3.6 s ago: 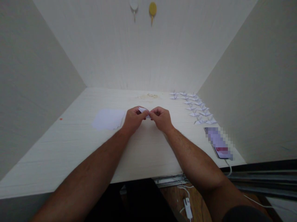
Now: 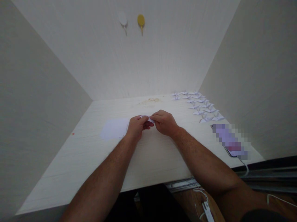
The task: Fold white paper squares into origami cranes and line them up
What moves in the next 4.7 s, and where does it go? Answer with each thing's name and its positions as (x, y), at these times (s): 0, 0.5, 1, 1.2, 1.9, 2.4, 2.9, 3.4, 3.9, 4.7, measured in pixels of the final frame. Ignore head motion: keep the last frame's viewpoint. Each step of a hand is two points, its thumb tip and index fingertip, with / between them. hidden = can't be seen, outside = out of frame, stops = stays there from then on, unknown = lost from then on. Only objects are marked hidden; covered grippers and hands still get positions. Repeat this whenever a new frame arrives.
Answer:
left hand: (150, 117)/(149, 120) (152, 119)/(151, 119) (151, 118)/(151, 120) (150, 116)/(149, 118) (152, 117)/(150, 117) (151, 117)/(149, 120) (152, 117)/(149, 118) (140, 109)/(148, 118) (151, 118)/(149, 113) (150, 118)/(150, 121)

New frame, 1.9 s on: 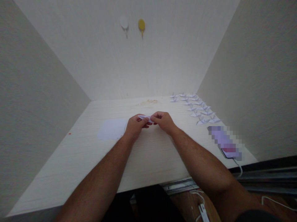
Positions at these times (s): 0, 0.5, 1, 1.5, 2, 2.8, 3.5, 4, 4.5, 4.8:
left hand: (150, 118)/(149, 118) (149, 118)/(148, 121) (150, 118)/(148, 119) (139, 110)/(146, 119) (149, 119)/(147, 114) (148, 119)/(148, 122) (148, 115)/(147, 118) stops

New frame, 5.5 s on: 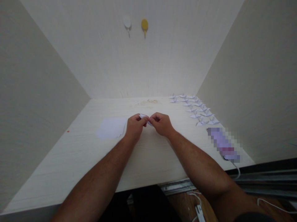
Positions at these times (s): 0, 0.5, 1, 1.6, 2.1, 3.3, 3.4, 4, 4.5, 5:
right hand: (149, 119)/(151, 122) (153, 116)/(154, 116) (150, 118)/(150, 117) (150, 119)/(149, 118) stops

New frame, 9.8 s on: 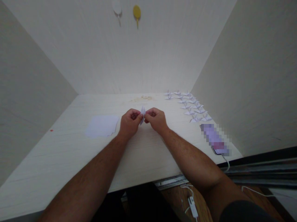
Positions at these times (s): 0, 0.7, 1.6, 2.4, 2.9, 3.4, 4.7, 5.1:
right hand: (143, 115)/(146, 115) (143, 114)/(145, 116) (143, 114)/(146, 116) (144, 112)/(147, 114) (148, 110)/(150, 111) (144, 116)/(142, 116) (146, 115)/(144, 116) (143, 114)/(146, 115)

